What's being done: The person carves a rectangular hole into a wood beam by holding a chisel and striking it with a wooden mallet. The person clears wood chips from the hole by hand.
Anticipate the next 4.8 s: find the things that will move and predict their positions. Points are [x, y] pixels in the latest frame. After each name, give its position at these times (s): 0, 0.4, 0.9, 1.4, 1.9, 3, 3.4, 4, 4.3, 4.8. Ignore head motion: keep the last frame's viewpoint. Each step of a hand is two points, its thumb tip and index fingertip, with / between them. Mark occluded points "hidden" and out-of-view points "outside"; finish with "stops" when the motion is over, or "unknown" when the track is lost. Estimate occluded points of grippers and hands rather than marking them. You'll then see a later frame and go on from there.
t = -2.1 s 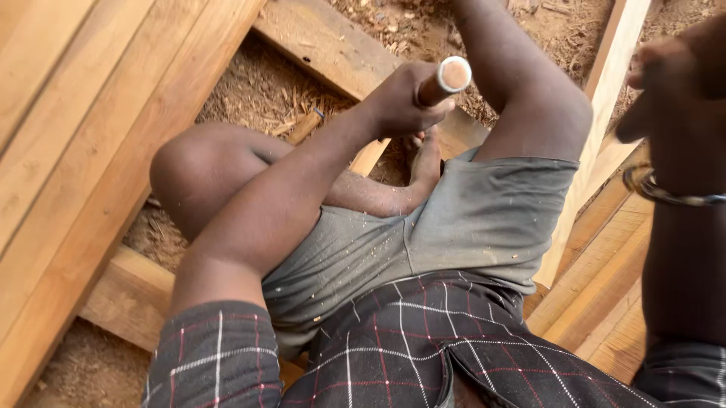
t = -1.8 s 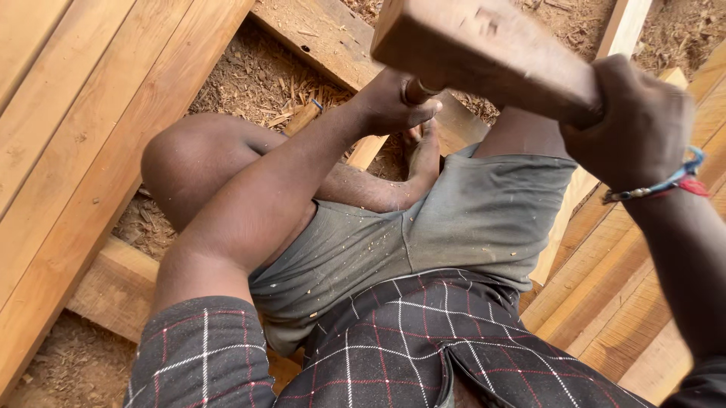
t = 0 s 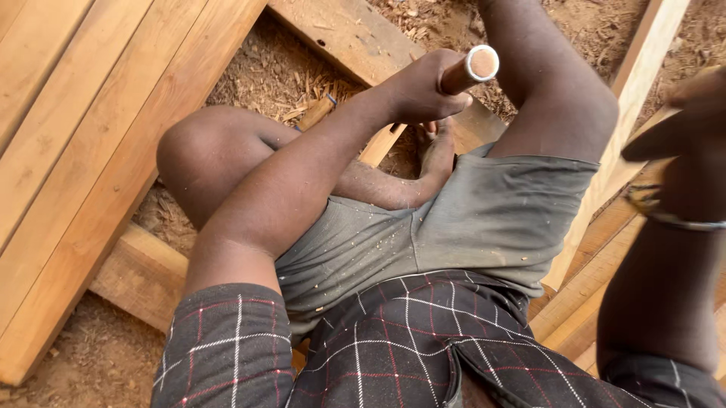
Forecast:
wooden mallet: [692, 119] [713, 46] [720, 115] outside hidden [565, 32] outside outside [628, 46] [630, 64]
chisel with silver-ringed wooden handle: [456, 79] [455, 80] [454, 91] [459, 84] [461, 81] [458, 73] [461, 72] [460, 71] [444, 101] [424, 27]
left hand: [463, 103]/[461, 93] [461, 105]/[462, 93] [475, 107]/[463, 103] [480, 100]/[470, 97] [479, 94]/[470, 93] [472, 91]/[468, 83] [477, 86]/[468, 85] [471, 94]/[463, 88] [454, 114]/[451, 103] [465, 29]/[443, 31]
right hand: [643, 99]/[669, 94] [622, 87]/[643, 81] [665, 91]/[683, 88] [707, 83]/[721, 80] unknown

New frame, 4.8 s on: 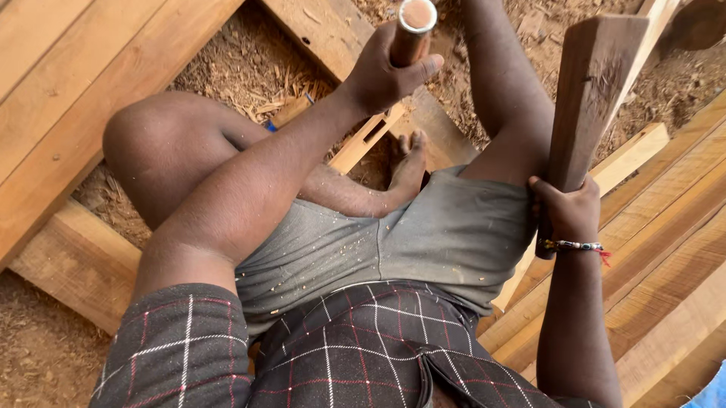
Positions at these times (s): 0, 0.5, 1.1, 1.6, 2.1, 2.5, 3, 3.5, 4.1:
wooden mallet: [584, 119] [571, 149] [546, 110] [652, 207] [636, 222] [548, 109] [658, 143] [627, 126] [598, 120]
chisel with silver-ringed wooden handle: [405, 54] [400, 55] [434, 106] [455, 72] [441, 95] [431, 112] [434, 100] [452, 74] [446, 101]
left hand: [442, 64]/[423, 61] [443, 55]/[418, 64] [456, 115]/[461, 91] [485, 83]/[480, 67] unknown
right hand: [534, 180]/[548, 184] [527, 192]/[542, 188] [575, 160]/[583, 164] [695, 197]/[671, 198] [672, 192]/[689, 186] [576, 172]/[590, 165] [581, 150]/[604, 144] [535, 176]/[556, 175] [538, 173]/[565, 165]

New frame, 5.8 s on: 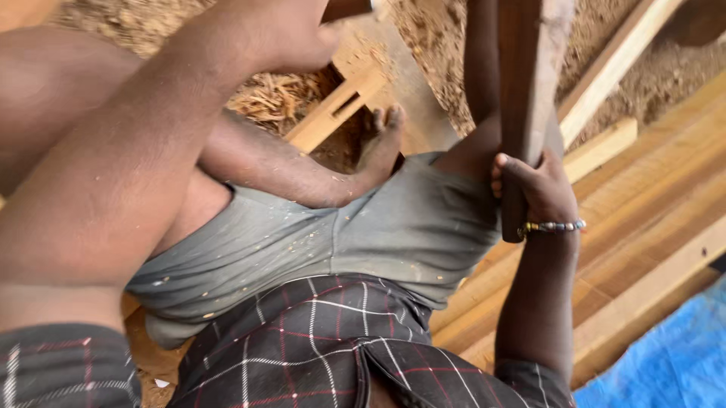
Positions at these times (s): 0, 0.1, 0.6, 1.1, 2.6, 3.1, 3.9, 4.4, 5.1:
wooden mallet: [529, 91] [520, 102] [478, 149] [508, 104] [411, 96] [411, 97] [414, 98] [415, 99] [652, 199]
chisel with silver-ringed wooden handle: [346, 9] [331, 33] [254, 41] [214, 38] stops
chisel with blue-banded wooden handle: hidden hidden hidden hidden [430, 29] [401, 58] [402, 80] [404, 89] [389, 81]
left hand: [312, 37]/[300, 32] [299, 53]/[291, 43] [230, 58]/[223, 38] [247, 56]/[239, 46] [403, 74]/[400, 45] [413, 60]/[368, 63] [406, 59]/[372, 63] [416, 63]/[380, 69] [406, 61]/[388, 65]
right hand: [498, 158]/[504, 155] [499, 158]/[503, 158] [463, 173]/[464, 182] [477, 166]/[483, 159] [389, 133]/[387, 134] [391, 132]/[389, 134] [390, 129]/[389, 132] [389, 133]/[388, 136] [576, 196]/[609, 164]

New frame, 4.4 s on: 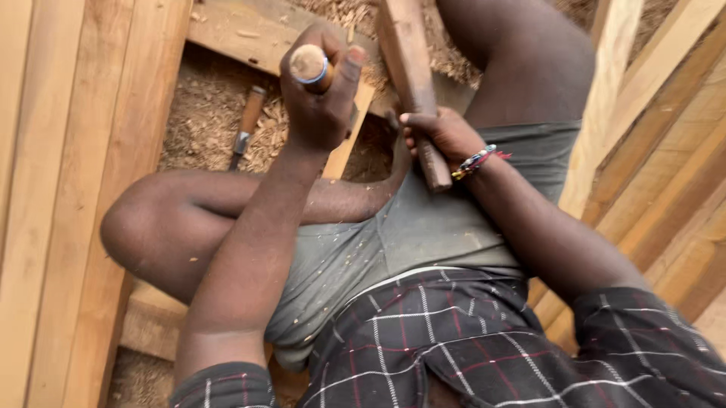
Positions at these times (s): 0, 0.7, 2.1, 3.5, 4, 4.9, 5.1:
wooden mallet: [413, 77] [662, 24] [644, 57] [720, 13] outside [414, 80] [414, 84]
chisel with blue-banded wooden handle: [319, 82] [321, 74] [386, 78] [386, 86] [384, 55] [349, 65] [353, 65]
left hand: [356, 50]/[335, 74] [353, 53]/[341, 67] [415, 56]/[387, 45] [416, 62]/[392, 59] [415, 45]/[399, 18] [395, 41]/[380, 54] [397, 43]/[381, 54]
right hand: [404, 120]/[407, 123] [561, 76]/[586, 18] [619, 41]/[659, 47] outside [496, 81]/[510, 99] [402, 120]/[403, 128] [399, 120]/[402, 127]

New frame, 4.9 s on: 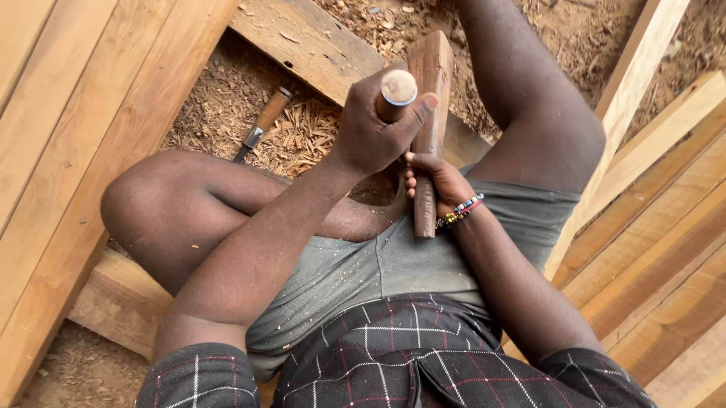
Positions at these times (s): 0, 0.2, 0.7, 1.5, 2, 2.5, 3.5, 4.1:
wooden mallet: [429, 125] [428, 129] [427, 129] [428, 128] [623, 129] [536, 54] [652, 62] [685, 169]
chisel with blue-banded wooden handle: [388, 108] [391, 108] [370, 109] [378, 108] [354, 112] [381, 131] [402, 142] [409, 148]
left hand: [433, 99]/[416, 105] [433, 101]/[416, 105] [412, 101]/[396, 116] [416, 98]/[402, 114] [393, 99]/[372, 116] [406, 122]/[396, 129] [429, 132]/[410, 131] [438, 130]/[422, 131]
right hand: [410, 157]/[409, 163] [408, 156]/[409, 162] [408, 161]/[408, 166] [406, 166]/[408, 170] [537, 149]/[560, 123] [541, 135]/[578, 126] [610, 153]/[641, 159] [615, 142]/[632, 147]

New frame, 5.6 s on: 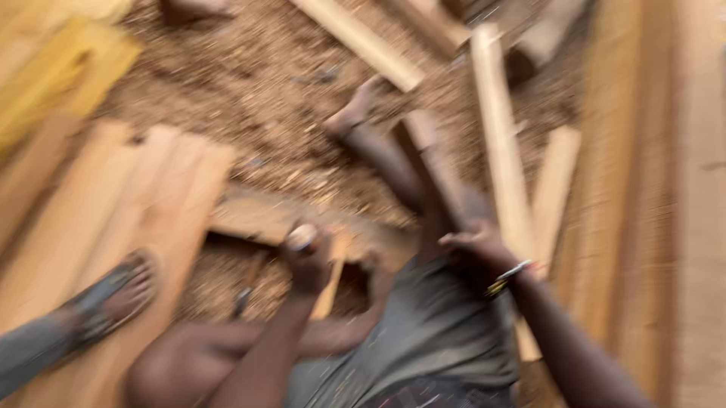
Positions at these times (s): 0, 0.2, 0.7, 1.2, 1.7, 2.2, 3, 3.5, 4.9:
wooden mallet: [437, 181] [440, 188] [441, 191] [440, 193] [440, 194] [435, 191] [435, 195] [436, 200] [339, 196]
chisel with blue-banded wooden handle: [304, 244] [311, 247] [306, 242] [304, 222] [306, 234] [282, 248] [296, 256] [296, 264] [319, 247]
left hand: [326, 231]/[316, 225] [335, 231]/[322, 241] [332, 227]/[320, 237] [323, 215]/[320, 221] [327, 223]/[319, 230] [302, 225]/[293, 242] [317, 236]/[310, 250] [316, 241]/[310, 254] [332, 224]/[333, 228]
right hand: [443, 237]/[452, 239] [447, 237]/[451, 236] [446, 234]/[449, 232] [447, 234]/[450, 232] [446, 234]/[451, 240] [449, 238]/[452, 238] [449, 241]/[452, 240] [448, 241]/[451, 241] [412, 189]/[408, 170]

